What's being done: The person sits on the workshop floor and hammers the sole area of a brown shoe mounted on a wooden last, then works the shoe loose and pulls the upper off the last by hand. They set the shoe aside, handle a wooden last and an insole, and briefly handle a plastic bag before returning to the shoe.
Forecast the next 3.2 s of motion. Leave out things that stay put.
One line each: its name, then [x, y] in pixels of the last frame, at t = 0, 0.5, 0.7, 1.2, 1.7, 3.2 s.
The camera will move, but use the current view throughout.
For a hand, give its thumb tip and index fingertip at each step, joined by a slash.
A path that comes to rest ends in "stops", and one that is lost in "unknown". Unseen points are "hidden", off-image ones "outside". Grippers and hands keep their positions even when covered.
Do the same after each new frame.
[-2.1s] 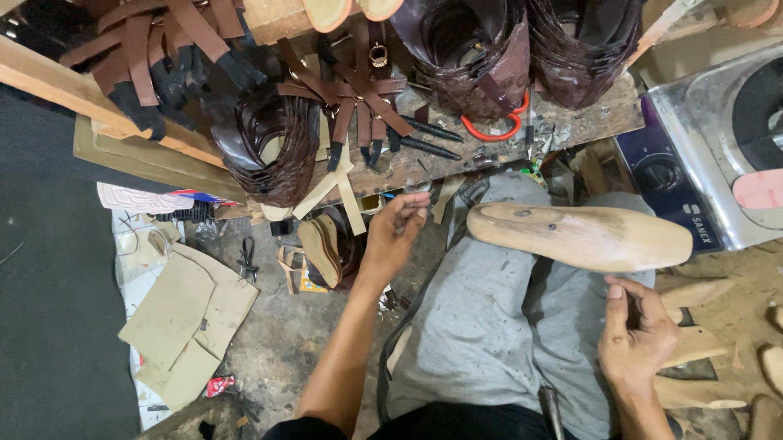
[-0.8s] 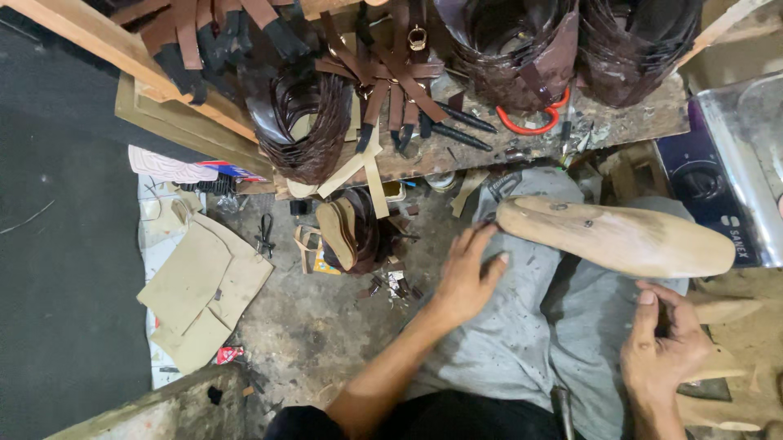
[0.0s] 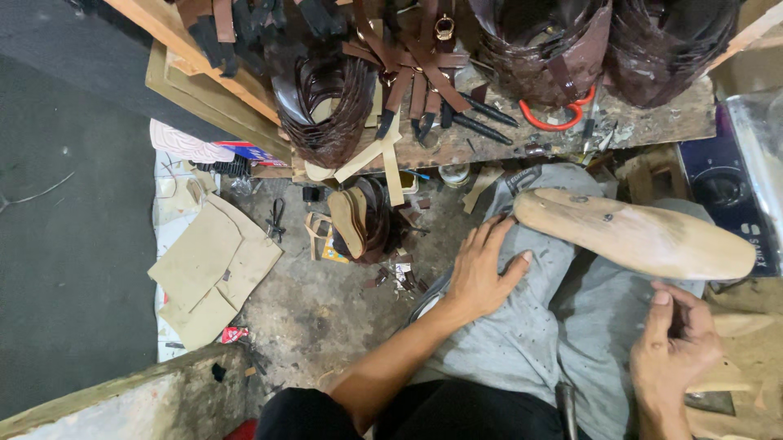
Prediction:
brown lace shoe upper: hidden hidden hidden hidden [536, 45] [634, 227]
right hand: [665, 294]/[657, 294] [665, 295]/[660, 297] [714, 258]/[704, 252] [489, 26]/[505, 14] outside [752, 307]/[733, 301]

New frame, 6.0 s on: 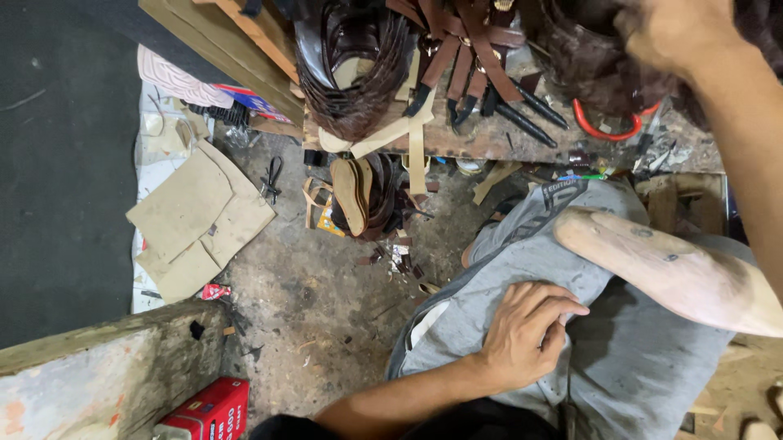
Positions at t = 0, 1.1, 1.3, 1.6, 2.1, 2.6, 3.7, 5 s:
brown lace shoe upper: hidden hidden hidden [351, 68] [327, 70] [353, 112] [647, 307] [726, 324]
left hand: [560, 324]/[581, 310] [370, 143]/[342, 126] [370, 145]/[293, 126] [380, 142]/[311, 120] [376, 147]/[335, 111] [355, 152]/[314, 111] [473, 306]/[458, 324] [531, 248]/[567, 223]
right hand: [611, 29]/[624, 8] [437, 50]/[428, 22] [424, 36]/[412, 33] [318, 96]/[337, 76] [327, 60]/[342, 63] [411, 156]/[415, 130] outside/[767, 300] outside

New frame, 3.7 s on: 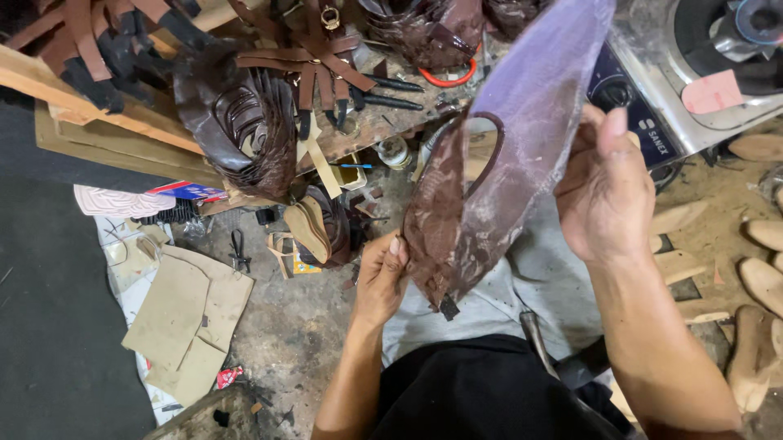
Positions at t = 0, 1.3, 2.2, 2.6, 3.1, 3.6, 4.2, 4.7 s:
wooden shoe last: [480, 153] [480, 153] [543, 186] [570, 210] [571, 219] [580, 215] stops
brown lace shoe upper: [502, 171] [578, 160] [600, 159] [616, 182] [603, 175] [603, 180] [597, 169] [601, 175]
left hand: [396, 244]/[400, 269] [411, 175]/[420, 140] [450, 218]/[460, 180] [487, 237]/[492, 202] [494, 252]/[486, 219] [504, 253]/[497, 215] [504, 256]/[492, 223] [505, 262]/[500, 224]
right hand: [615, 124]/[558, 118] [658, 161]/[660, 163] [662, 171]/[660, 171] [691, 201]/[671, 189] [693, 197]/[700, 206] [693, 191]/[691, 202] [677, 197]/[682, 197] [685, 187]/[678, 191]

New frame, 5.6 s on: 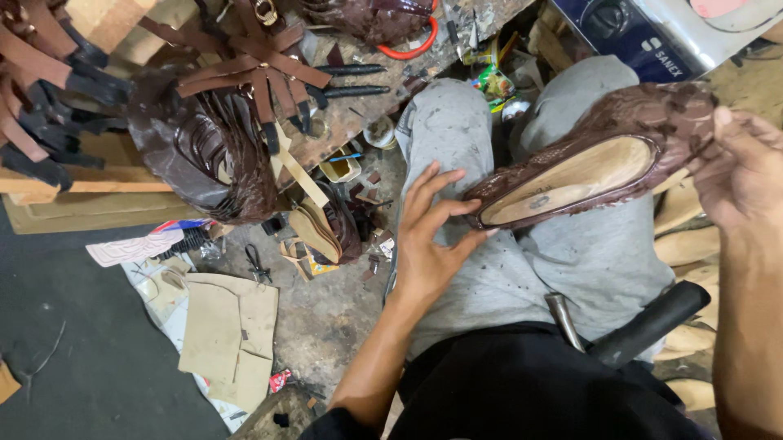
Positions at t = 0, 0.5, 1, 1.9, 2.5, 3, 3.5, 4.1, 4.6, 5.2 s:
wooden shoe last: [581, 175] [582, 177] [580, 182] [513, 184] [347, 191] [328, 202] [336, 177] [398, 161] [436, 197] [455, 179]
brown lace shoe upper: [618, 126] [644, 139] [648, 154] [566, 209] [346, 146] [321, 165] [353, 131] [423, 104] [434, 166] [462, 141]
black-handled lasting pincers: [346, 81] [346, 81] [346, 81] [346, 81] [346, 81] [356, 89] outside [562, 239] [548, 251] [530, 269]
left hand: [485, 235]/[474, 206] [481, 223]/[476, 198] [477, 214]/[473, 192] [629, 217]/[662, 156] [323, 195]/[278, 166] [301, 210]/[269, 193] [314, 166]/[268, 125] [387, 137]/[341, 67] [455, 189]/[427, 125] [476, 171]/[444, 103]
right hand: [724, 126]/[719, 134] [741, 133]/[734, 140] [749, 147]/[738, 152] [727, 174]/[713, 175] [390, 79]/[381, 71] [356, 83]/[355, 61] outside [550, 217]/[524, 197] [563, 246]/[529, 192] [508, 235]/[536, 202]

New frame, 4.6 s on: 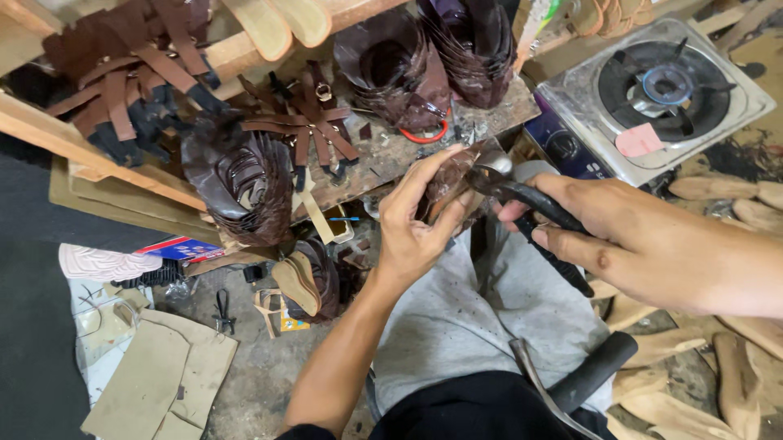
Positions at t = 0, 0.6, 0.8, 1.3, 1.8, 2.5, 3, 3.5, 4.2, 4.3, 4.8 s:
wooden shoe last: [450, 199] [465, 189] [450, 181] [456, 202] [470, 191] [498, 258] [493, 268] [499, 245] [460, 204] [457, 203] [470, 228]
brown lace shoe upper: [453, 177] [474, 164] [459, 153] [466, 166] [475, 140] [528, 241] [523, 232] [538, 246] [460, 246] [458, 245] [435, 194]
black-handled lasting pincers: [529, 210] [523, 190] [492, 182] [488, 210] [553, 241] [567, 185] [531, 243] [504, 346] stops
left hand: [463, 199]/[454, 147] [479, 188]/[467, 136] [458, 181]/[449, 131] [456, 175]/[464, 143] [460, 149]/[449, 83] [508, 224]/[506, 193] [501, 228]/[498, 191] [476, 210]/[463, 172] [431, 207]/[442, 197] [429, 205]/[440, 199] [448, 233]/[443, 207]
right hand: [535, 236]/[512, 208] [500, 219]/[519, 203] [479, 216]/[495, 196] [482, 243]/[496, 228] [543, 271]/[540, 253] [534, 233]/[542, 225] [536, 281]/[547, 290] [576, 289]/[541, 265] [560, 276]/[558, 233] [559, 275]/[557, 239] [495, 320]/[527, 260]

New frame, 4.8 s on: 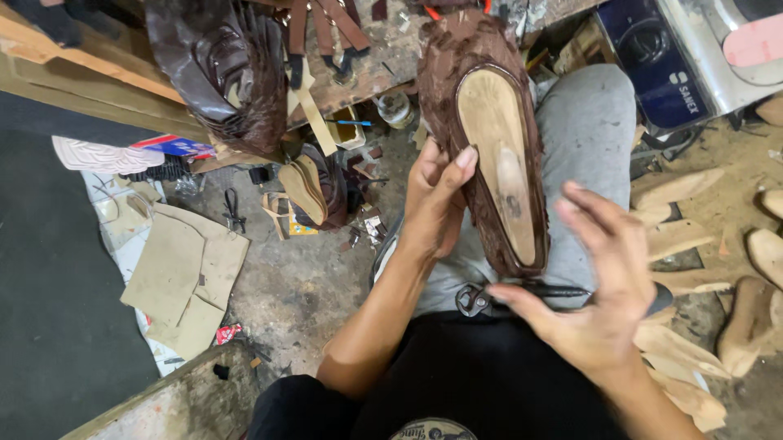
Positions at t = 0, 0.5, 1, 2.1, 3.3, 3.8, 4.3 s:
wooden shoe last: [497, 153] [502, 243] [513, 307] [519, 316] [536, 364] [528, 365] [512, 279]
brown lace shoe upper: [459, 104] [497, 163] [515, 247] [524, 256] [564, 369] [558, 365] [510, 213]
left hand: [468, 159]/[466, 122] [480, 263]/[474, 186] [454, 242]/[462, 230] [471, 230]/[464, 241] [485, 435]/[483, 422] [472, 419]/[466, 411] [457, 204]/[454, 218]
right hand: [507, 276]/[563, 211] [584, 265]/[579, 208] [572, 259]/[581, 248] [585, 256]/[592, 263] [620, 398]/[613, 412] [596, 408]/[600, 396] [566, 225]/[563, 211]

